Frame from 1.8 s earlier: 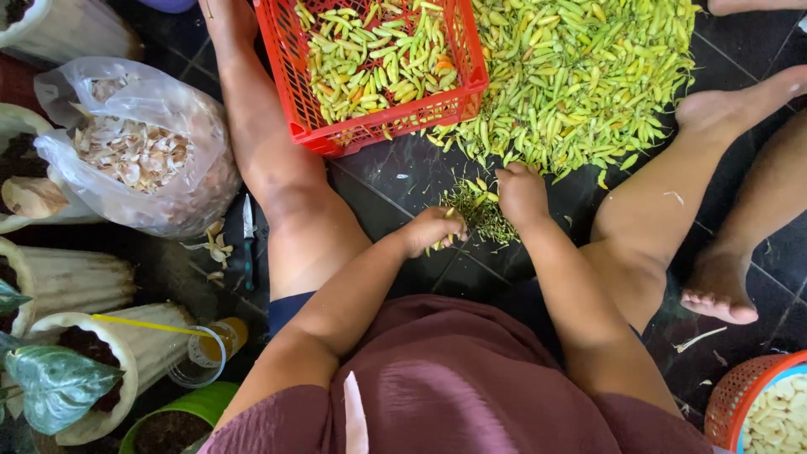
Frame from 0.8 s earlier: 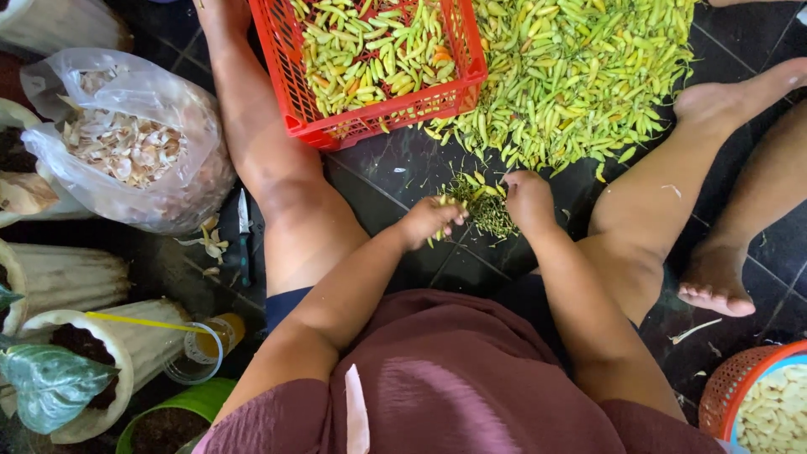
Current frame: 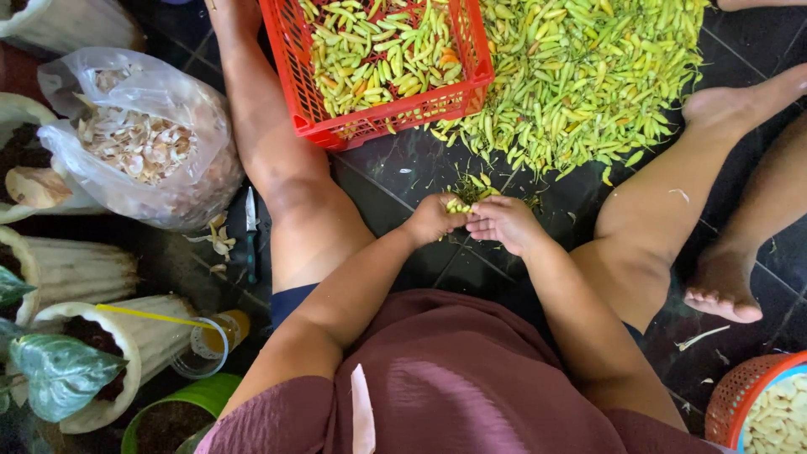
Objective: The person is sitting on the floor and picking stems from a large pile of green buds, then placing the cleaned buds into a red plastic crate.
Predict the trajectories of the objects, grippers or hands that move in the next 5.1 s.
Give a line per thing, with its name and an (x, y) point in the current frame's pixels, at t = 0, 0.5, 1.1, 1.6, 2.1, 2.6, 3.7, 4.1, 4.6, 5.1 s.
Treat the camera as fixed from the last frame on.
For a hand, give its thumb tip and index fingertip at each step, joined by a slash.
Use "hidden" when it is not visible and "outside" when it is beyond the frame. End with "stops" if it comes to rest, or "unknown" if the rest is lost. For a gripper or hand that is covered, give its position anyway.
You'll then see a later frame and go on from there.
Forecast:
handful of green chilies: (455, 207) (403, 78) hidden hidden hidden hidden hidden hidden hidden hidden
handful of green chilies: hidden hidden (471, 199) (448, 202) (457, 204) (449, 208) (442, 202) (450, 196) (446, 203) hidden
left hand: (469, 221)/(465, 215) (419, 87)/(418, 81) (473, 196)/(461, 191) (458, 204)/(456, 198) (461, 199)/(457, 196) (452, 195)/(456, 191) (443, 192)/(450, 186) (457, 199)/(451, 197) (450, 180)/(452, 189) (435, 81)/(416, 26)
right hand: (471, 207)/(475, 211) (523, 196)/(519, 188) (480, 209)/(480, 203) (482, 202)/(495, 198) (467, 205)/(469, 200) (469, 188)/(472, 184) (482, 197)/(479, 192) (462, 209)/(465, 205) (456, 223)/(451, 225) (507, 119)/(515, 89)

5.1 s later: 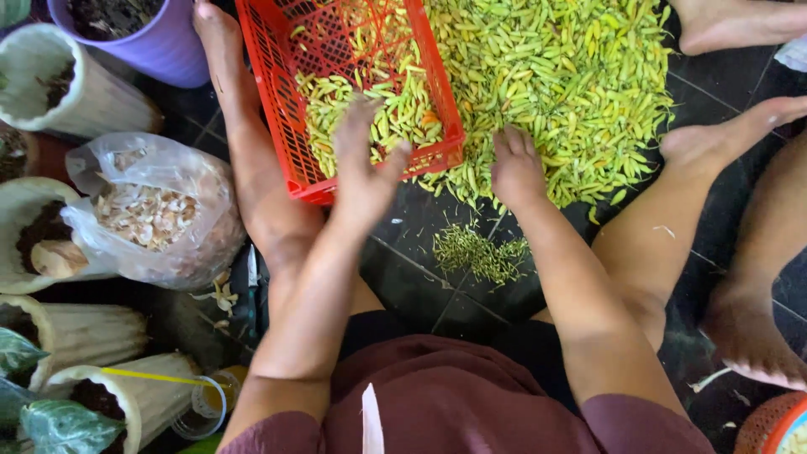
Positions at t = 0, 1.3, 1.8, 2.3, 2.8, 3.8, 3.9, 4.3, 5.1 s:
handful of green chilies: hidden (455, 250) (469, 242) (455, 252) (461, 247) (451, 236) (448, 240) (456, 242) hidden
left hand: (407, 143)/(384, 98) (453, 225)/(466, 227) (467, 243)/(470, 232) (457, 233)/(464, 221) (465, 248)/(467, 238) (449, 227)/(461, 218) (447, 229)/(457, 222) (461, 238)/(465, 233) (439, 216)/(462, 231)
right hand: (492, 162)/(496, 133) (474, 241)/(472, 231) (479, 234)/(478, 239) (457, 252)/(460, 249) (468, 246)/(471, 246) (447, 258)/(449, 253) (462, 248)/(462, 241) (469, 247)/(468, 250) (436, 258)/(433, 259)

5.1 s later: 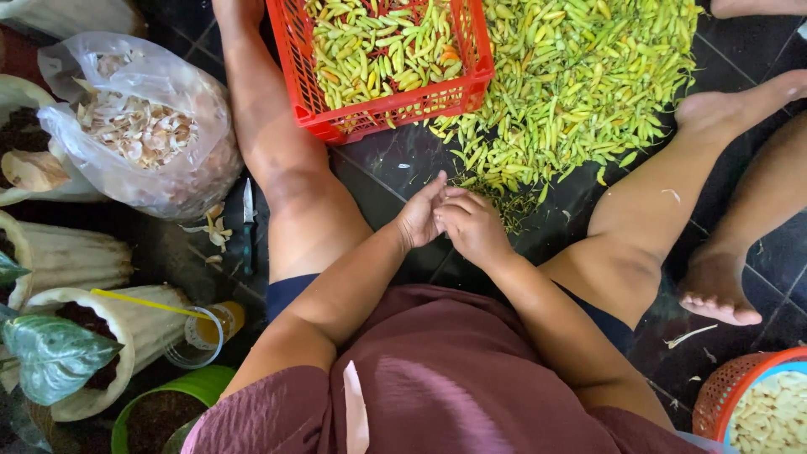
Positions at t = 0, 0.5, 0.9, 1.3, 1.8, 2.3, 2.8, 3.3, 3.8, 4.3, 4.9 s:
single green chili: hidden hidden hidden hidden hidden (467, 193) (467, 90) hidden hidden hidden hidden
handful of green chilies: hidden hidden hidden hidden hidden hidden hidden hidden hidden (456, 218) (440, 209)
left hand: (442, 172)/(463, 190) (462, 195)/(459, 189) (449, 161)/(453, 154) (419, 86)/(399, 49) (457, 197)/(454, 185) (468, 204)/(465, 194) (459, 198)/(452, 186) (450, 201)/(446, 189) (458, 212)/(453, 203) (454, 221)/(455, 220) (447, 215)/(447, 206)
right hand: (438, 213)/(435, 213) (465, 194)/(465, 193) (479, 191)/(475, 189) (504, 142)/(507, 131) (509, 139)/(506, 140) (471, 185)/(469, 185) (489, 70)/(477, 71) (500, 9)/outside (506, 183)/(507, 180) (465, 214)/(463, 217) (481, 182)/(483, 181)

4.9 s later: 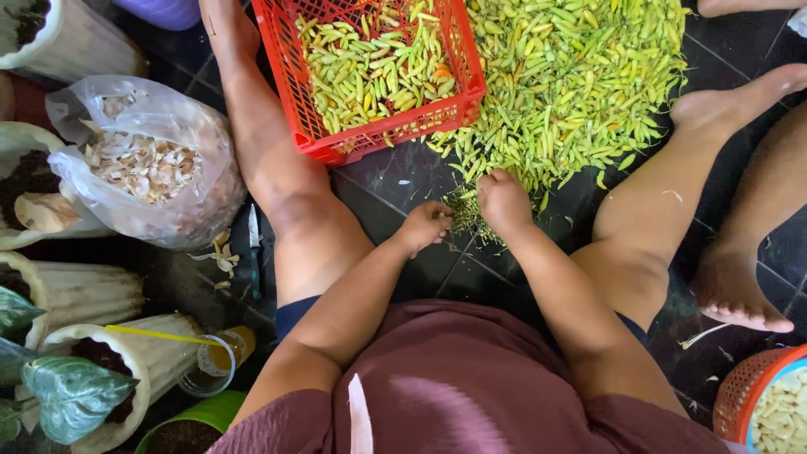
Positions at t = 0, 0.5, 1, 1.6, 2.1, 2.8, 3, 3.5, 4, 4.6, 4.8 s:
handful of green chilies: (443, 217) (439, 222) (435, 227) (451, 215) (453, 230) (444, 202) (451, 214) (437, 215) (444, 203) (429, 215) (436, 214)
left hand: (450, 223)/(449, 213) (458, 233)/(456, 244) (447, 214)/(451, 211) (460, 227)/(451, 219) (458, 236)/(460, 231) (457, 205)/(454, 208) (464, 220)/(464, 215) (446, 204)/(449, 196) (453, 205)/(450, 204) (436, 197)/(439, 194) (446, 199)/(446, 202)
right hand: (481, 188)/(483, 186) (454, 211)/(457, 214) (489, 176)/(489, 173) (456, 212)/(458, 208) (492, 180)/(495, 180) (465, 216)/(462, 214) (463, 226)/(465, 231) (506, 174)/(510, 168) (458, 218)/(458, 212) (481, 173)/(493, 174) (488, 174)/(496, 180)

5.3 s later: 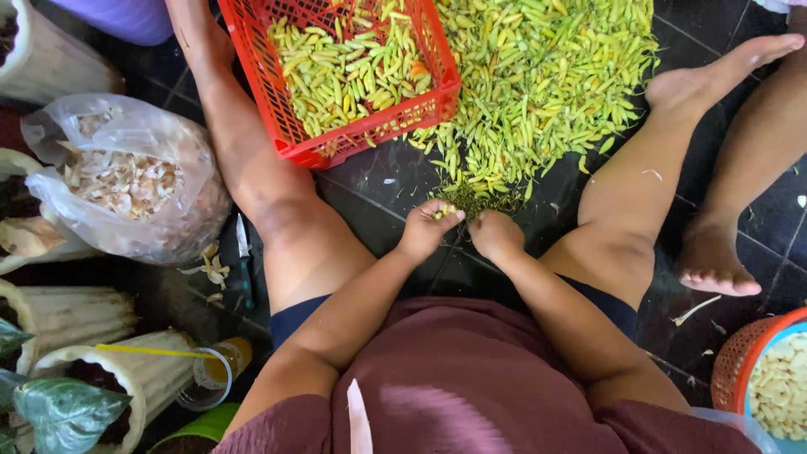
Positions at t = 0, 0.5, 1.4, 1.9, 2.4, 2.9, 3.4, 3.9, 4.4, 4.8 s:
handful of green chilies: (443, 212) (440, 224) (434, 228) (446, 215) (438, 227) (442, 229) (443, 220) (435, 228) (445, 223) (442, 228)
left hand: (461, 215)/(455, 214) (454, 207)/(452, 208) (448, 206)/(447, 209) (463, 223)/(456, 219) (448, 204)/(450, 206) (459, 214)/(453, 213) (456, 211)/(451, 208) (449, 212)/(448, 207) (460, 216)/(459, 210) (457, 211)/(455, 212)
right hand: (476, 221)/(483, 239) (515, 205)/(519, 209) (518, 197)/(522, 196) (470, 228)/(468, 232) (498, 183)/(509, 187) (460, 229)/(457, 221) (460, 229)/(458, 237) (510, 174)/(518, 174) (492, 201)/(496, 201) (464, 224)/(461, 219)

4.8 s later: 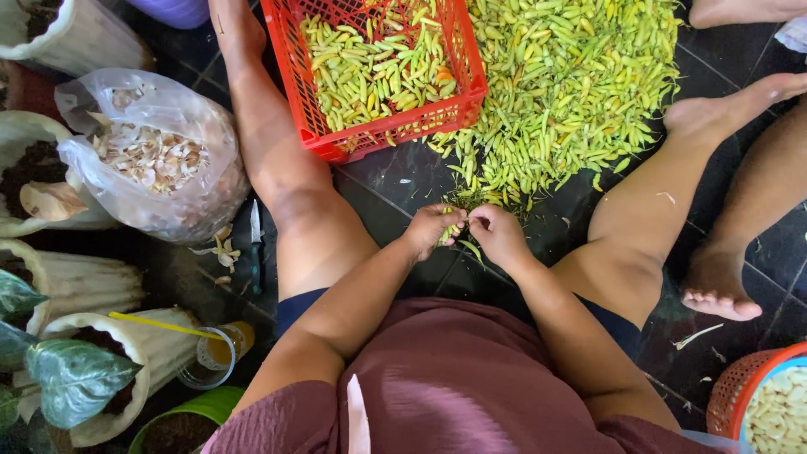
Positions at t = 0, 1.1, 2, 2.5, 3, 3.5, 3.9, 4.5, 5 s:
handful of green chilies: (449, 228) (455, 215) (434, 208) (427, 207) (438, 213) (440, 216) (451, 212) (432, 214) (451, 230)
left hand: (466, 212)/(463, 214) (456, 222)/(451, 216) (443, 209)/(442, 212) (432, 198)/(434, 202) (444, 209)/(443, 210) (446, 207)/(449, 202) (472, 228)/(462, 213) (433, 201)/(440, 198) (457, 240)/(452, 236)
right hand: (472, 226)/(469, 220) (460, 237)/(459, 243) (448, 224)/(455, 230) (464, 196)/(472, 191) (454, 216)/(454, 218) (483, 190)/(480, 184) (473, 215)/(474, 210) (464, 214)/(462, 212) (468, 223)/(472, 227)

